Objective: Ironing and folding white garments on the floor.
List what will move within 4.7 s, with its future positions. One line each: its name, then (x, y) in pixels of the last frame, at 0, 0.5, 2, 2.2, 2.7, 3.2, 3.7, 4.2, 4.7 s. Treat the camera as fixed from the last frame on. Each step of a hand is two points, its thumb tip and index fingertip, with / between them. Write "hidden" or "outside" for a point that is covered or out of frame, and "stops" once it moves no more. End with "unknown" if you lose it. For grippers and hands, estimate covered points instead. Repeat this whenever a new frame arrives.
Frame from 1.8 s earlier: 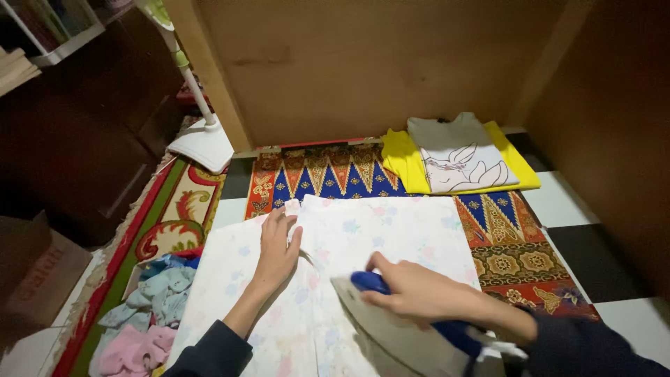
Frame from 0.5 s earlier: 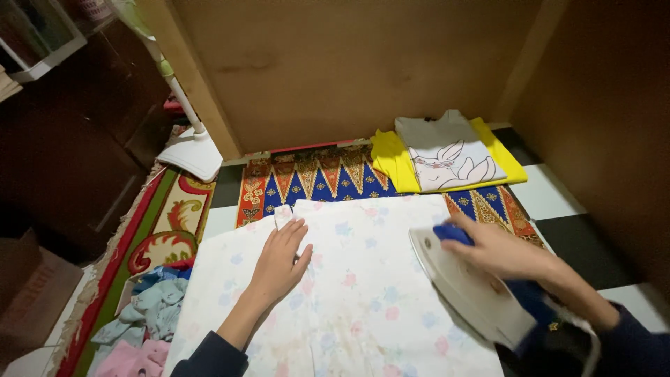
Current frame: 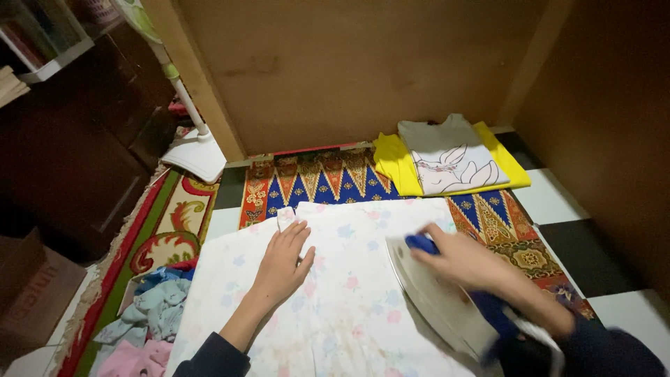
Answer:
blue and white clothes iron: (452, 299) (397, 253) (479, 258) (487, 280) (474, 265) (400, 318) (339, 245) (430, 255) (492, 320)
left hand: (312, 250)/(308, 230) (312, 248)/(306, 228) (310, 246)/(301, 226) (310, 247)/(301, 226) (309, 247)/(300, 226) (303, 240)/(294, 219) (305, 246)/(302, 220) (308, 247)/(301, 226) (309, 247)/(302, 227)
right hand: (412, 253)/(422, 239) (360, 212)/(370, 205) (455, 209)/(479, 199) (461, 230)/(482, 213) (441, 218)/(458, 212) (354, 280)/(367, 265) (306, 198)/(322, 188) (399, 209)/(415, 200) (459, 269)/(474, 256)

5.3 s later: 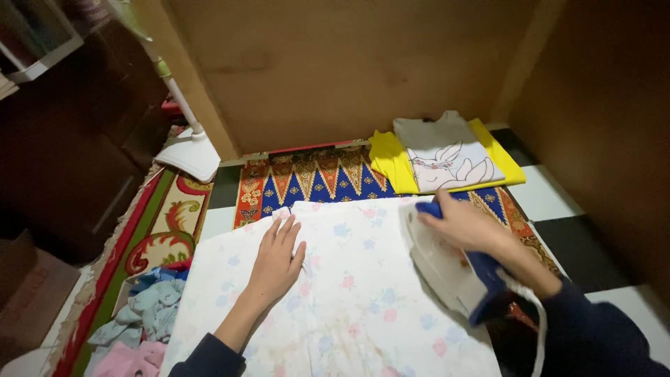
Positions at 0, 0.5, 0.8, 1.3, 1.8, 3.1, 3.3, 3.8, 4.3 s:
blue and white clothes iron: (456, 262) (408, 240) (390, 236) (349, 253) (336, 242) (376, 299) stops
white pastel floral garment: (328, 290) (328, 290) (328, 290) (328, 290) (325, 295) (314, 289) stops
left hand: (303, 246)/(297, 225) (304, 246)/(297, 225) (296, 239)/(284, 223) (292, 237)/(288, 242) (292, 241)/(276, 241) (302, 214)/(302, 202) (309, 204)/(302, 204) (298, 211)/(292, 209) (292, 210)/(276, 210)
right hand: (422, 215)/(439, 209) (378, 196)/(400, 191) (356, 195)/(375, 190) (312, 215)/(332, 208) (303, 200)/(324, 194) (329, 264)/(344, 250) stops

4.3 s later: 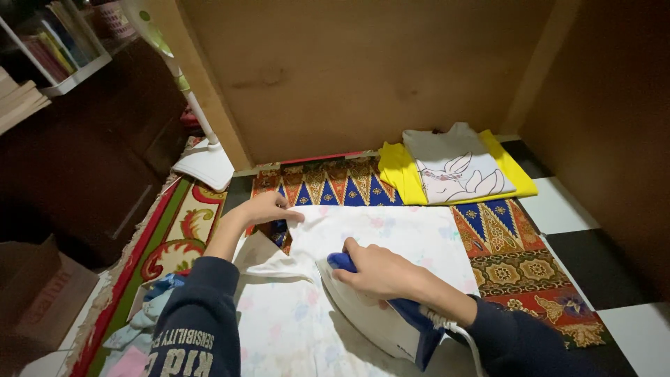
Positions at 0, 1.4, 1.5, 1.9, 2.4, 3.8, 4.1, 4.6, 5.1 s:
blue and white clothes iron: (381, 309) (385, 281) (421, 266) (507, 311) (471, 321) (335, 256) (370, 255) (377, 234) (444, 307)
white pastel floral garment: (319, 297) (334, 297) stops
left hand: (301, 219)/(286, 219) (324, 245)/(323, 226) (333, 256)/(322, 229) (328, 258)/(307, 228) (327, 258)/(306, 228) (298, 249)/(295, 227) stops
right hand: (337, 273)/(349, 259) (347, 243)/(360, 225) (383, 224)/(396, 213) (472, 265)/(484, 260) (429, 284)/(430, 269) (305, 207)/(324, 199) (335, 213)/(355, 207) (349, 192)/(370, 185) (406, 258)/(422, 243)

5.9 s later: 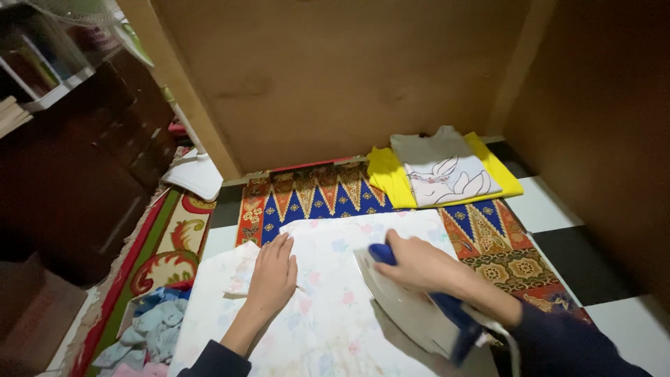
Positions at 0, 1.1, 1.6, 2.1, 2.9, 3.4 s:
blue and white clothes iron: (419, 302) (330, 256) (471, 282) (398, 304) (428, 301) (490, 309)
left hand: (293, 258)/(289, 239) (295, 258)/(288, 231) (300, 263)/(294, 242) (300, 263)/(294, 243) (330, 284)/(325, 251) (333, 287)/(327, 254)
right hand: (379, 266)/(392, 252) (296, 217)/(314, 200) (437, 242)/(451, 231) (356, 269)/(371, 256) (389, 259)/(401, 246) (454, 269)/(466, 257)

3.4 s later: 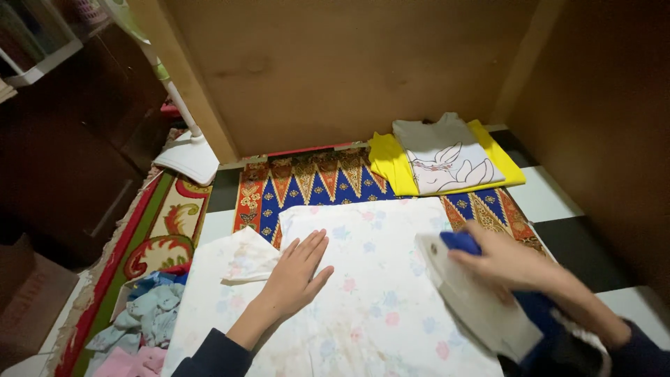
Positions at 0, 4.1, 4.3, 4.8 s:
blue and white clothes iron: (487, 295) (650, 233) stops
white pastel floral garment: (333, 294) (374, 261) (335, 188) (288, 193)
left hand: (330, 271)/(325, 238) (196, 333)/(218, 313) (174, 149)/(199, 141) (129, 137)/(153, 133)
right hand: (453, 255)/(465, 244) (536, 120)/(534, 112) (515, 77)/(516, 68) (465, 189)/(476, 97)

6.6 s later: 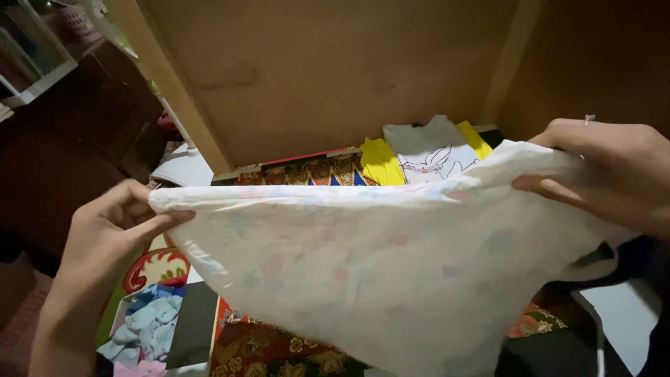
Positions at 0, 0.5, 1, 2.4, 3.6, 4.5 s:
white pastel floral garment: (382, 262) (394, 272) (367, 168) (360, 291) (367, 286) (348, 240)
left hand: (175, 217)/(171, 206) (177, 224)/(181, 221) (155, 209)/(163, 195) (242, 277)/(250, 272) (250, 252)/(247, 250) (128, 204)/(141, 192)
right hand: (524, 189)/(527, 162) (540, 200)/(537, 175) unknown

